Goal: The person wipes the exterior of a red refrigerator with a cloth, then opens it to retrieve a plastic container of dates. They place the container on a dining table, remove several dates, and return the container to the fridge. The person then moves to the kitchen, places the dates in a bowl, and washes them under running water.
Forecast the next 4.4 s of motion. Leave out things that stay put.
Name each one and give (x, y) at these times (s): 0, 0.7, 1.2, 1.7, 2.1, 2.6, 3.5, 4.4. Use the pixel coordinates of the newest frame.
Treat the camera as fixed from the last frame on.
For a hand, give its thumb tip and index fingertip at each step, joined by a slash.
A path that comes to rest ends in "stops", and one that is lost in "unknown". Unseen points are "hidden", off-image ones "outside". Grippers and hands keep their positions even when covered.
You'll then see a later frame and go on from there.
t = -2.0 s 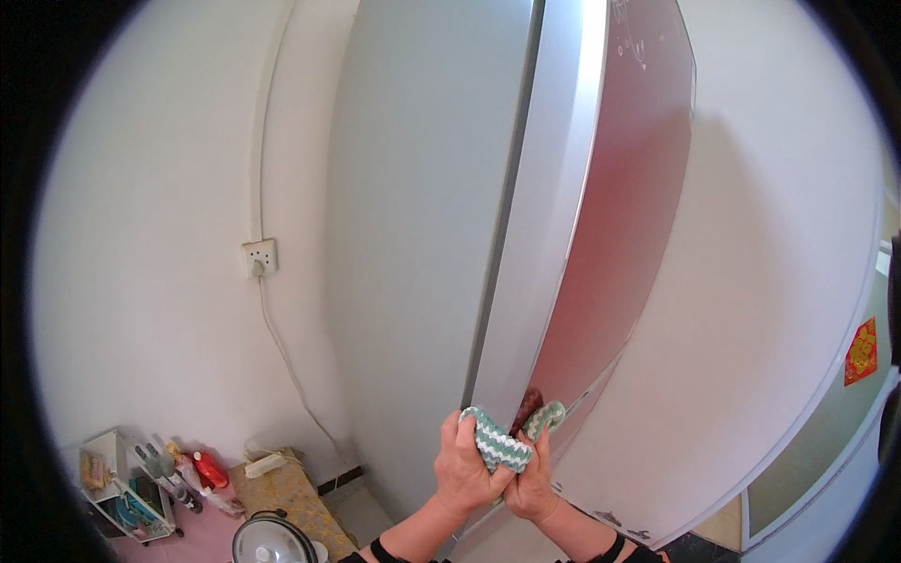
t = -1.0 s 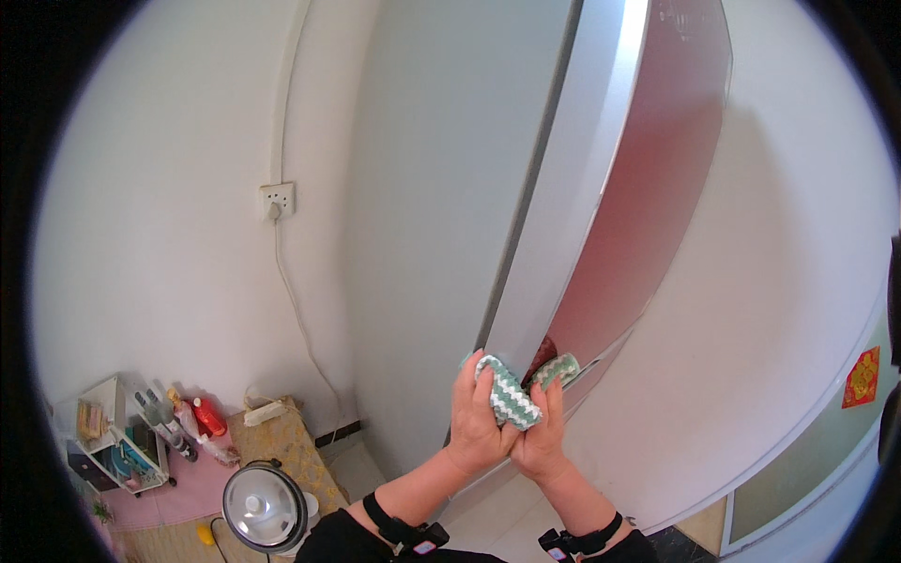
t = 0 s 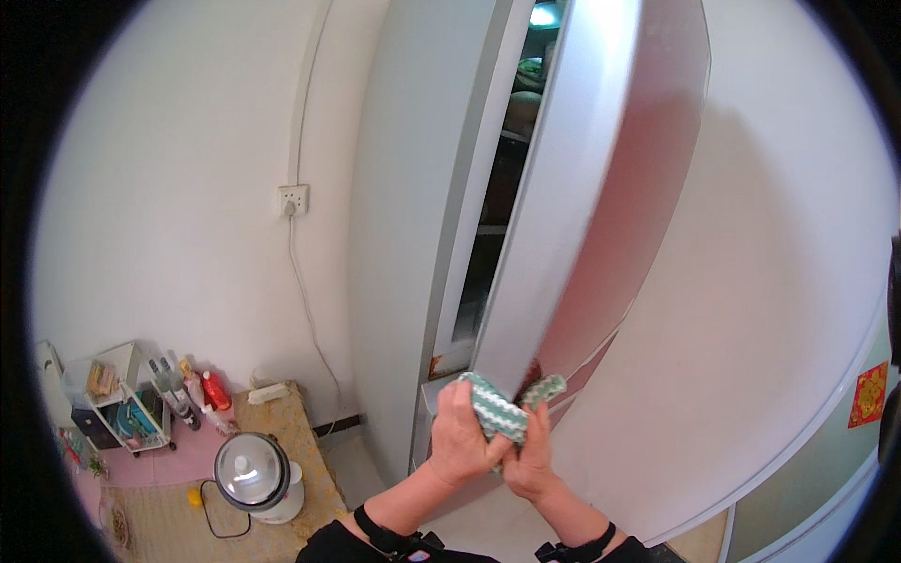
green and white striped cloth: (498, 410) (685, 486) (702, 508) (729, 509) (721, 467) (703, 430) (646, 399) (398, 419)
red refrigerator door: (612, 190) (750, 252) (773, 289) (765, 305) (754, 298) (733, 281) (712, 261) (712, 261)
left hand: (510, 425)/(470, 381) (664, 478)/(676, 460) (686, 505)/(702, 495) (709, 514)/(727, 496) (700, 463)/(717, 447) (691, 422)/(704, 402) (622, 408)/(623, 395) (367, 405)/(373, 388)
right hand: (501, 440)/(519, 408) (665, 503)/(703, 482) (675, 517)/(706, 502) (709, 516)/(733, 502) (700, 482)/(724, 466) (693, 443)/(717, 432) (636, 421)/(648, 400) (615, 335)/(617, 330)

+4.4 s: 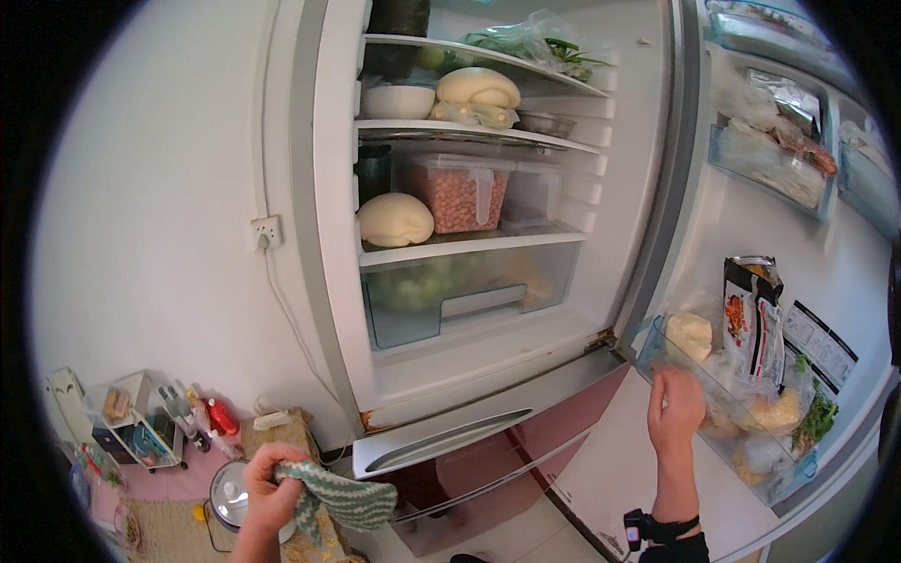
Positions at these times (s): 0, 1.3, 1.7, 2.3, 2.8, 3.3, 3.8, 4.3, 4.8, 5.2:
green and white striped cloth: (335, 497) (388, 463) (408, 460) (429, 487) (411, 536) outside hidden hidden hidden hidden
clear plastic container: (531, 198) (534, 197) (551, 200) (584, 212) (608, 249) (537, 379) outside hidden hidden hidden
translucent plastic lid: (534, 170) (537, 167) (554, 173) (588, 175) (612, 196) (565, 333) outside hidden hidden hidden
handful of dark red dates: hidden hidden hidden (578, 238) (600, 285) (568, 417) outside hidden hidden hidden
left hand: (300, 475)/(302, 459) (356, 438)/(353, 420) (374, 436)/(369, 421) (398, 461)/(404, 438) (383, 504)/(402, 482) outside unknown
right hand: (657, 380)/(661, 373) (546, 203)/(557, 202) (558, 191)/(564, 210) (620, 196)/(624, 222) (685, 259)/(683, 287) (657, 425)/(671, 403) outside unknown

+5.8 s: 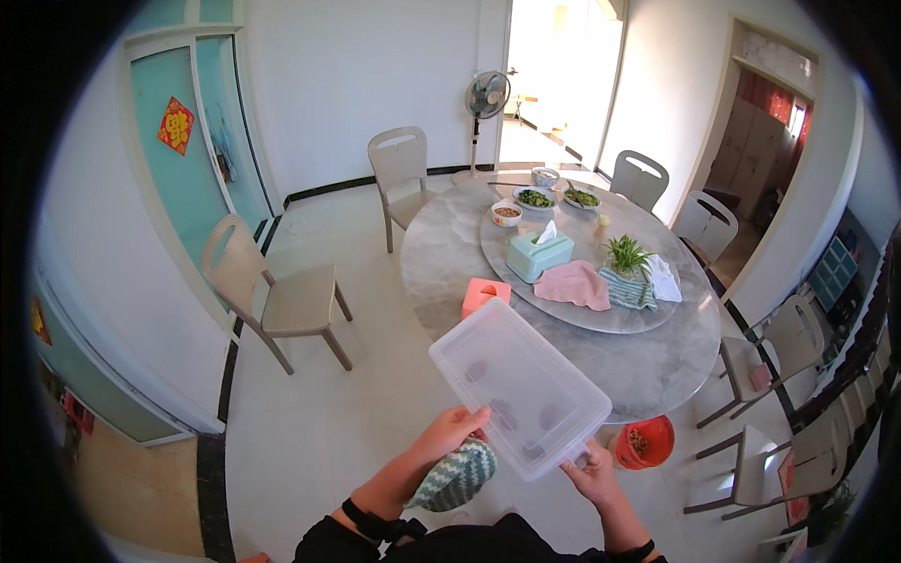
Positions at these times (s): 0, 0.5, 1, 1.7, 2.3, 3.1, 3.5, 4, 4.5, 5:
green and white striped cloth: (455, 476) (508, 407) (564, 373) (543, 356) (538, 347) (527, 293) (531, 323) (541, 308) stops
clear plastic container: (518, 394) (545, 368) (574, 362) (568, 361) (568, 356) (570, 354) (570, 354) (570, 354) (563, 360) (564, 369)
translucent plastic lid: (520, 384) (547, 360) (577, 355) (570, 354) (571, 349) (660, 335) (632, 359) stops
handful of dark red dates: (515, 415) (544, 377) (572, 372) (565, 362) (560, 354) (570, 338) (570, 338) (570, 338) (570, 338) (559, 378)
left hand: (487, 411)/(490, 427) (523, 381)/(513, 404) (558, 367)/(547, 387) (552, 366)/(538, 382) (548, 357)/(530, 368) (488, 280)/(489, 290) (518, 351)/(515, 350) (557, 350)/(557, 347) (549, 372)/(543, 370) (538, 402)/(558, 395)
right hand: (557, 463)/(562, 444) (577, 430)/(580, 413) (590, 430)/(592, 415) (609, 397)/(615, 386) (599, 398)/(604, 390) (680, 374)/(679, 370) (647, 397)/(652, 396) (628, 401)/(635, 396) (602, 409)/(599, 406) (612, 405)/(614, 404)

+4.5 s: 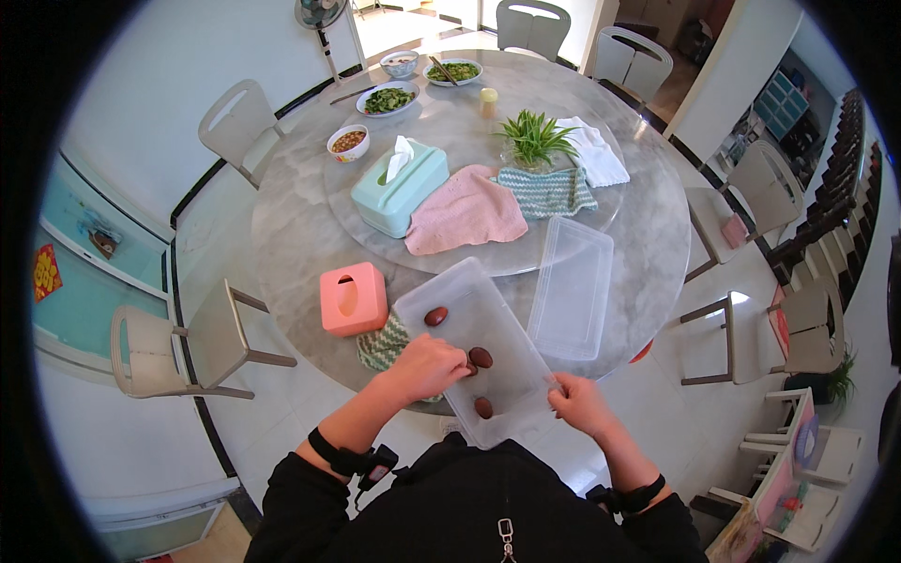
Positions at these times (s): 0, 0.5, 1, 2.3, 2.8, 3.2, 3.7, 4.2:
clear plastic container: (474, 352) (478, 369) (476, 369) hidden (476, 370) stops
handful of dark red dates: (472, 362) (474, 390) (472, 391) (446, 376) (456, 376) (463, 371) (401, 336) (365, 406)
left hand: (462, 372)/(454, 370) (468, 395)/(491, 374) (469, 399)/(475, 388) (436, 371)/(435, 364) (442, 382)/(462, 367) (461, 383)/(474, 368) (405, 295)/(428, 315) (396, 391)/(407, 402)
right hand: (550, 393)/(546, 381) (561, 388)/(565, 378) (561, 384)/(564, 377) unknown

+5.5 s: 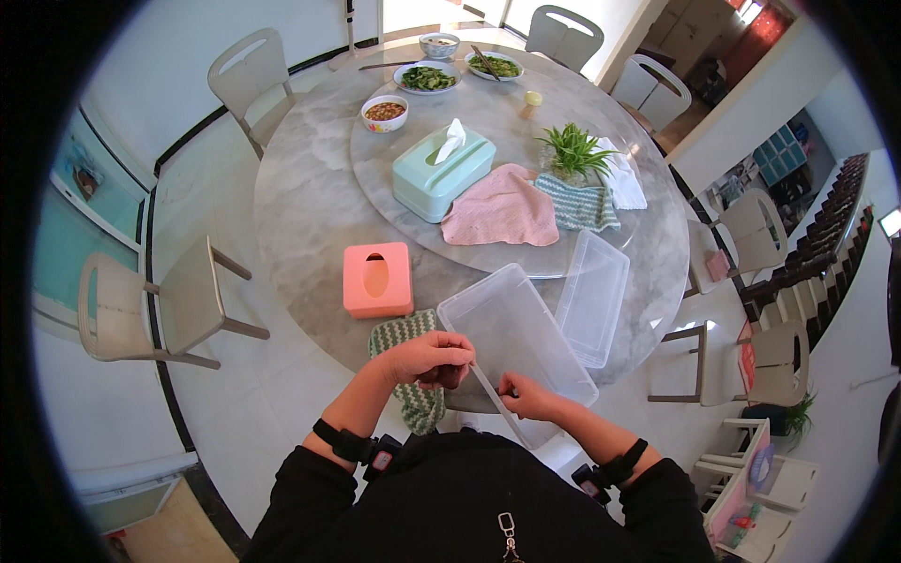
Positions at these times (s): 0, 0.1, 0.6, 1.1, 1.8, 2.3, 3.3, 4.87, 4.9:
translucent plastic lid: (594, 297) (594, 297) (594, 297) (594, 297) (594, 297) (592, 299) (629, 308) (536, 372) (537, 377)
handful of dark red dates: (445, 373) (446, 369) (475, 405) (497, 418) (454, 393) (455, 396) (454, 399) (436, 389) (438, 391)
left hand: (466, 356)/(469, 365) (466, 348)/(469, 357) (485, 361)/(506, 398) (520, 393)/(532, 398) (459, 370)/(482, 371) (454, 370)/(479, 368) (454, 376)/(478, 376) (450, 365)/(463, 388) (452, 367)/(464, 390)
right hand: (501, 402)/(499, 391) (503, 394)/(499, 382) (495, 412)/(492, 378) (509, 416)/(516, 371) (569, 376)/(570, 365) (594, 332)/(601, 327) (643, 333)/(632, 321) (534, 446)/(536, 420) (534, 449)/(536, 424)

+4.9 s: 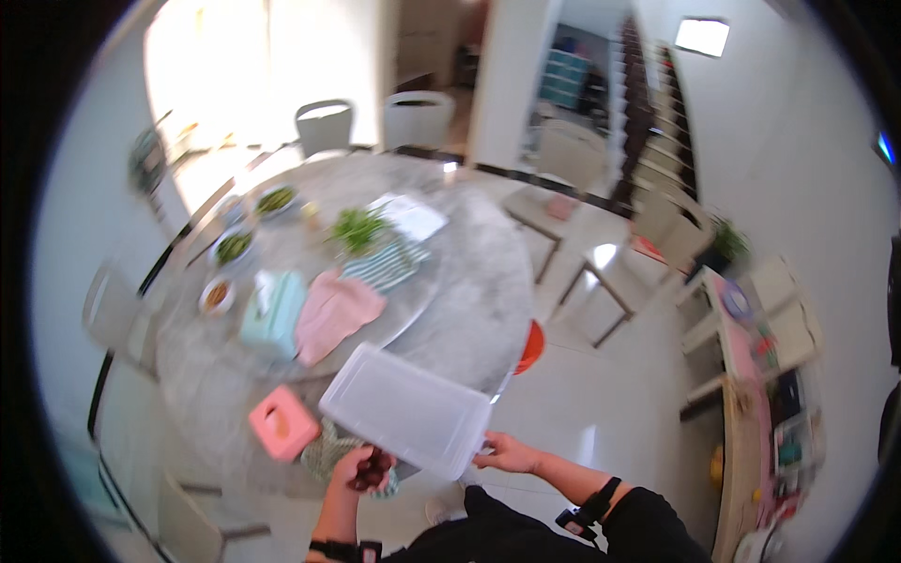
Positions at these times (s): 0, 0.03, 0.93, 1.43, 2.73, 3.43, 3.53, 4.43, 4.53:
clear plastic container: (407, 415) (409, 417) (660, 519) (712, 550) outside (757, 495) (757, 484) (743, 457) (742, 459)
translucent plastic lid: (405, 408) (409, 411) (688, 527) (736, 554) outside (777, 481) (776, 472) (756, 452) (755, 455)
handful of dark red dates: (370, 470) (373, 471) (607, 536) (693, 545) (736, 549) (738, 452) (737, 445) (757, 425) (761, 424)
left hand: (365, 447)/(390, 457) (366, 447)/(392, 458) (623, 523)/(629, 527) (710, 541)/(699, 550) (748, 541)/(739, 555) (745, 439)/(743, 452) (743, 433)/(741, 444) (758, 418)/(758, 428) (761, 418)/(762, 427)
right hand: (473, 460)/(463, 441) (475, 462)/(465, 443) outside/(648, 561) outside outside (748, 506)/(746, 508) (749, 496)/(746, 499) (739, 482)/(739, 485) (738, 485)/(737, 487)

